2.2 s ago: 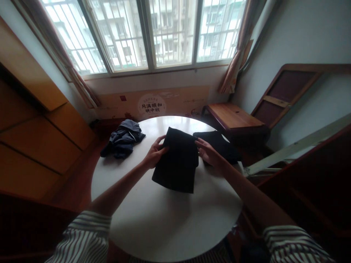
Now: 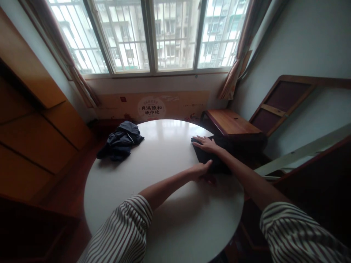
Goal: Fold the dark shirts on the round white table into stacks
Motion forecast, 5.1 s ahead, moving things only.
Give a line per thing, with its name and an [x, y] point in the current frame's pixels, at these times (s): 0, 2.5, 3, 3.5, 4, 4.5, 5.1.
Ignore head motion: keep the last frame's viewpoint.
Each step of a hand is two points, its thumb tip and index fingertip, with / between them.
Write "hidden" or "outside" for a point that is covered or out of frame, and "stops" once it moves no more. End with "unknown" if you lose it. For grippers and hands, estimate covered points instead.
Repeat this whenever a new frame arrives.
navy polo shirt with white trim: [124, 139] [159, 152] [161, 158] [150, 169] [157, 156] [160, 166] [161, 178]
left hand: [214, 160]/[214, 174] [142, 89]/[145, 97] [120, 98]/[124, 108] [76, 116]/[71, 125] [131, 164]/[136, 159] [158, 188]/[157, 191] [164, 164]/[166, 158]
right hand: [194, 143]/[193, 138] [173, 158]/[179, 144] [178, 176]/[171, 162] [188, 125]/[184, 123] [169, 183]/[170, 175] [184, 189]/[184, 194] [175, 152]/[180, 149]

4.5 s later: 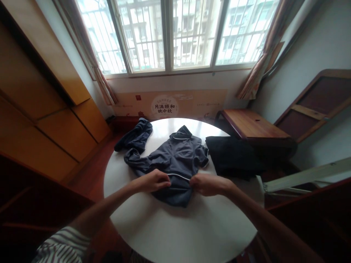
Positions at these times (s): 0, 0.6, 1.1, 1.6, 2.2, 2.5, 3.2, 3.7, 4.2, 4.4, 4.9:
navy polo shirt with white trim: [171, 164] [172, 176] [176, 185] [177, 184] [176, 182] [180, 181] [177, 167] [169, 155] [170, 154] [171, 153] [162, 158]
left hand: [171, 184]/[168, 186] [176, 162]/[179, 157] [172, 155]/[173, 153] [179, 155]/[179, 152] [178, 148]/[178, 144] [174, 180]/[182, 163] [130, 163]/[135, 158] [153, 126]/[155, 125] [159, 172]/[164, 167] [155, 165]/[162, 161] [128, 163]/[125, 168]
right hand: [196, 189]/[196, 194] [188, 151]/[193, 148] [191, 154]/[194, 149] [184, 170]/[183, 155] [183, 173]/[184, 155] [201, 151]/[201, 149] [225, 154]/[225, 154] [186, 134]/[188, 134] [178, 186]/[171, 179] [183, 177]/[179, 179] [207, 178]/[204, 179]

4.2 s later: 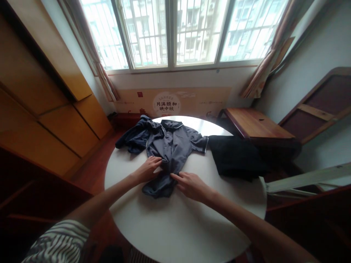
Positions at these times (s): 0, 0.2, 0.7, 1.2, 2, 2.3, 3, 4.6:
navy polo shirt with white trim: [171, 152] [172, 151] [163, 156] [163, 156] [166, 172] [167, 174] [176, 158] [178, 174]
left hand: [160, 170]/[164, 165] [156, 163]/[163, 160] [129, 161]/[126, 165] [123, 164]/[119, 169] unknown
right hand: [178, 184]/[171, 177] [183, 176]/[180, 177] [208, 178]/[205, 179] [184, 195]/[181, 198] [184, 136]/[188, 138] [183, 130]/[185, 128] [191, 110]/[195, 108] [212, 132]/[210, 133]

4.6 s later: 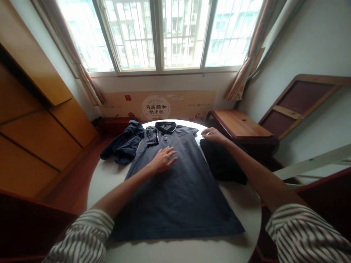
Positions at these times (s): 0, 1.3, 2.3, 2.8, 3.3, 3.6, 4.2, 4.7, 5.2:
right hand: [204, 135]/[201, 136] [205, 124]/[205, 123] [189, 132]/[191, 131] [188, 126]/[191, 126] unknown

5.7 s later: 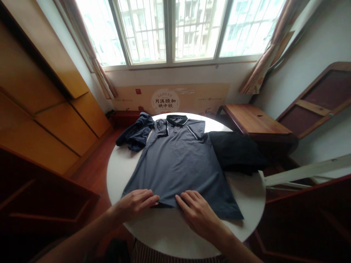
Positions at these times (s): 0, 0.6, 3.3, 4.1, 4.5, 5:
navy polo shirt with white trim: [178, 163] [179, 164] [176, 172] stops
left hand: [155, 203]/[160, 200] [118, 200]/[135, 191] [135, 125]/[132, 119] [147, 117]/[145, 117] [143, 123]/[139, 122] [157, 154]/[149, 156]
right hand: [183, 210]/[176, 198] [255, 215]/[231, 197] [147, 212]/[149, 203] [138, 197]/[133, 181] [139, 213]/[131, 187] [167, 228]/[163, 214]

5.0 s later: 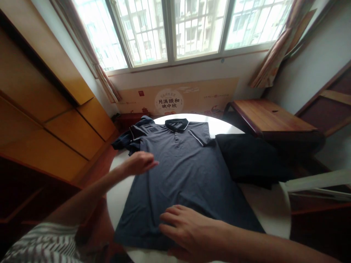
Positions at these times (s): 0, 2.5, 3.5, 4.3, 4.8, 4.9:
left hand: [157, 163]/[149, 166] [121, 173]/[118, 176] [160, 143]/[160, 138] [147, 125]/[146, 126] [148, 130]/[147, 131] [146, 129]/[146, 130]

